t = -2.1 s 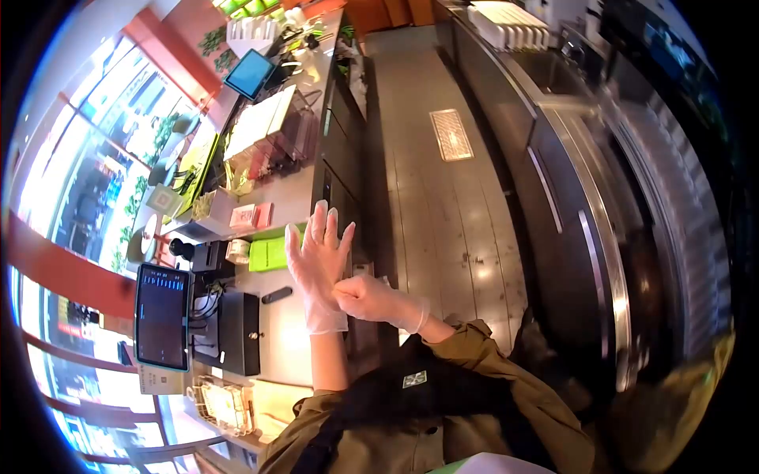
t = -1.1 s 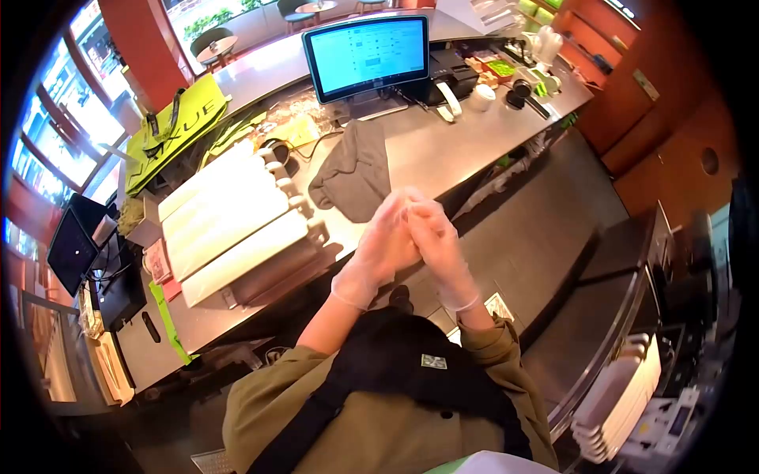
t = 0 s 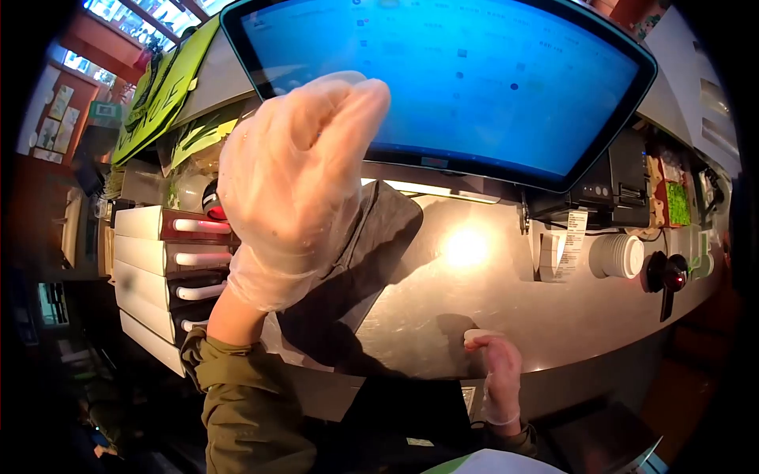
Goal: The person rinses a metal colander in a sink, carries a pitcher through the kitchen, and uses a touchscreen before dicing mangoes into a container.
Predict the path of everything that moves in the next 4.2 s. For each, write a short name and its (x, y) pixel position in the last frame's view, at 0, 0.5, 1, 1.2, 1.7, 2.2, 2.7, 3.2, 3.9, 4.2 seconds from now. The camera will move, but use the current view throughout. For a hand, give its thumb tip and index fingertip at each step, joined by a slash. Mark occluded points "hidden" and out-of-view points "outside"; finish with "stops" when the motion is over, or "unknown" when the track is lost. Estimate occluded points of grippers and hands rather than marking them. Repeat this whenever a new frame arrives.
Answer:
left hand: (353, 125)/(386, 94) (393, 165)/(416, 141) (406, 152)/(418, 138) (419, 181)/(431, 168) (474, 175)/(507, 162) (534, 120)/(555, 114) (521, 141)/(538, 134) (544, 189)/(557, 186) (503, 234)/(521, 222) (482, 244)/(497, 234)
right hand: (491, 344)/(475, 342) (497, 339)/(483, 338) (495, 339)/(479, 342) (499, 340)/(483, 344) (517, 340)/(499, 340) (536, 342)/(521, 338) (539, 339)/(524, 337) (541, 340)/(528, 338) (536, 343)/(522, 341) (528, 344)/(515, 343)

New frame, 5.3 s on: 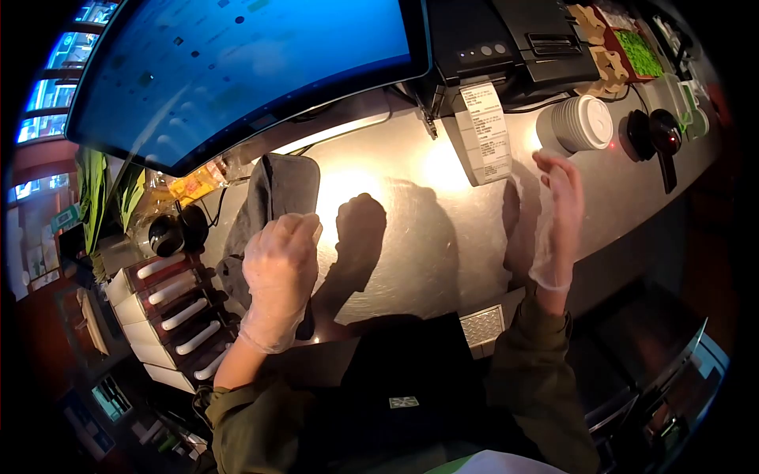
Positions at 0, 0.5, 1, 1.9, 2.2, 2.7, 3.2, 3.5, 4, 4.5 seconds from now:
left hand: (312, 230)/(313, 222) (317, 237)/(321, 230) (335, 241)/(339, 233) (345, 255)/(353, 245) (384, 254)/(388, 243) (694, 240)/(699, 214) unknown

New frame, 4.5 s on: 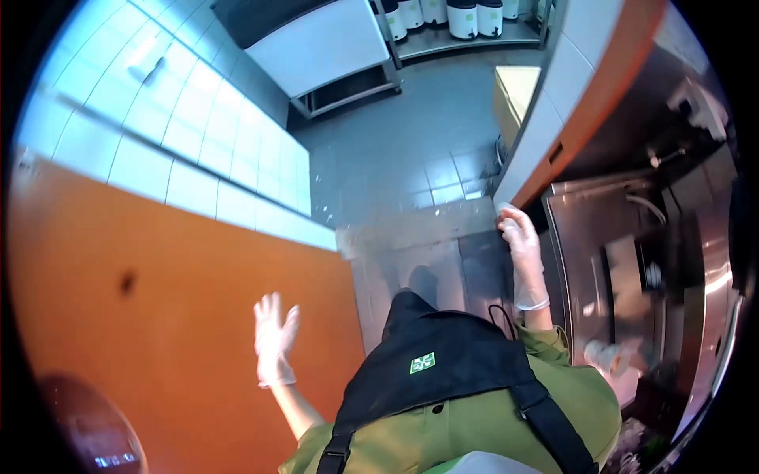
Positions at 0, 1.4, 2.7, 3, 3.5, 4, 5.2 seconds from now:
left hand: (296, 312)/(273, 296) outside outside/(631, 0) (635, 3)/(632, 3) outside outside outside
right hand: (506, 225)/(505, 210) (577, 13)/(578, 15) (662, 21)/(662, 23) (653, 15)/(652, 15) outside outside outside

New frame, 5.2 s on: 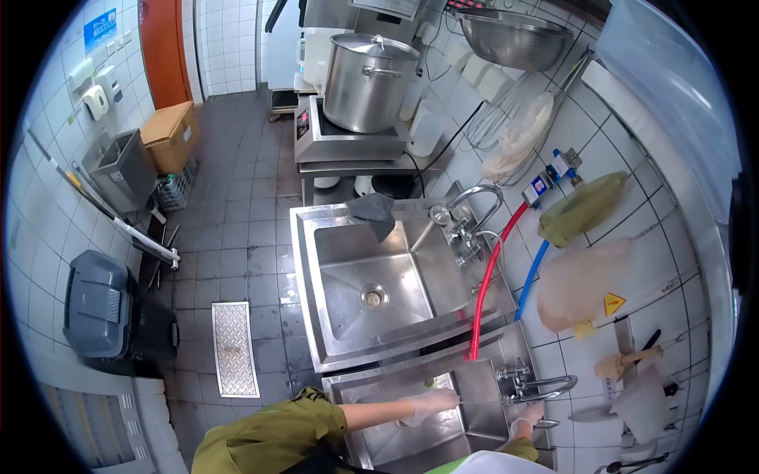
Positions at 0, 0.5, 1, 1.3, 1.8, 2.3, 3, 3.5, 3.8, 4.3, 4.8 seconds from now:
left hand: (456, 403)/(456, 401) (487, 423)/(471, 423) (437, 457)/(438, 442) outside outside outside outside outside outside outside outside
right hand: (532, 401)/(531, 403) (500, 443)/(496, 451) outside outside outside unknown

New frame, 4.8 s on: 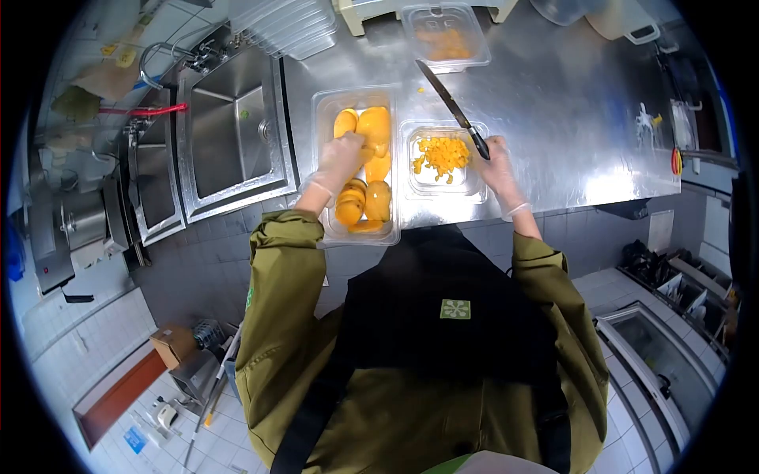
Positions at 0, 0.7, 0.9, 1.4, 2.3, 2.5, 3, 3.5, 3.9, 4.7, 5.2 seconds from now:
black-handled kitchen knife: (455, 110) (501, 143) (480, 173) (474, 173) (480, 186) (486, 192) (484, 190) (476, 180) (484, 197) (495, 191) (489, 189)
small clear tub of diced mango: (442, 160) (459, 167) stops
peeled mango slice: (365, 145) (442, 136) (447, 124) (463, 129) (465, 133) (468, 133) (473, 133) (488, 140) (482, 137) (496, 148) (510, 156)
left hand: (370, 158)/(357, 145) (392, 110)/(425, 99) (399, 99)/(438, 95) (404, 96)/(450, 105) (404, 94)/(445, 104) (404, 94)/(447, 104) (409, 92)/(452, 101) (419, 92)/(464, 101) (412, 92)/(455, 99) (410, 95)/(459, 105) (399, 90)/(449, 104)
right hand: (476, 153)/(480, 149) (530, 209)/(535, 175) (524, 232)/(518, 200) (524, 251)/(513, 208) (529, 260)/(519, 220) (534, 268)/(527, 228) (531, 262)/(522, 221) (529, 262)/(522, 222) (533, 269)/(528, 233) (540, 259)/(536, 224) (536, 270)/(532, 233)

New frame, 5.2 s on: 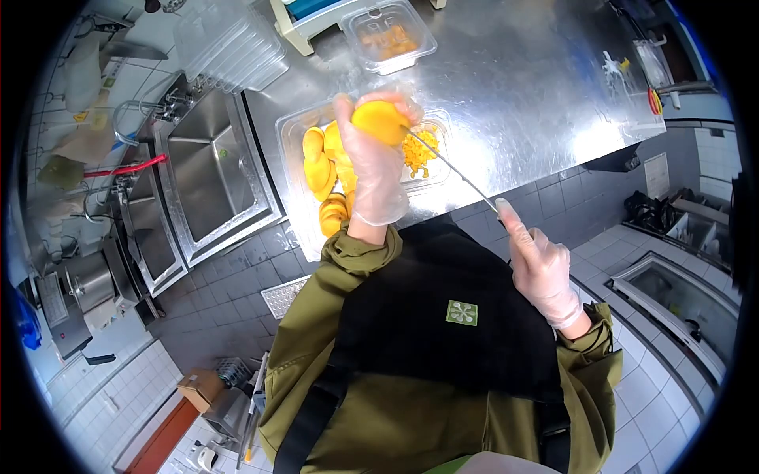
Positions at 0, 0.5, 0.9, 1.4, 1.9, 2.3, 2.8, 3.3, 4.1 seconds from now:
black-handled kitchen knife: (458, 172) (451, 160) (464, 176) (465, 176) (447, 168) (433, 148) (442, 148) (441, 148) (434, 155)
peeled mango slice: (381, 122) (388, 123) (386, 127) (382, 124) (395, 125) (393, 130) (408, 133) stops
left hand: (338, 98)/(388, 98) (349, 97)/(401, 98) (347, 103)/(398, 102) (347, 100)/(393, 93) (370, 114)/(395, 98) (365, 116)/(400, 100) (376, 115)/(413, 103) (380, 115)/(422, 105) (382, 120)/(419, 109)
right hand: (523, 242)/(505, 204) (520, 234)/(503, 195) (528, 245)/(512, 207) (525, 237)/(513, 201) (494, 201)/(484, 172) (495, 191)/(472, 161) (495, 188)/(482, 165) (491, 189)/(478, 166) (485, 195)/(469, 166)

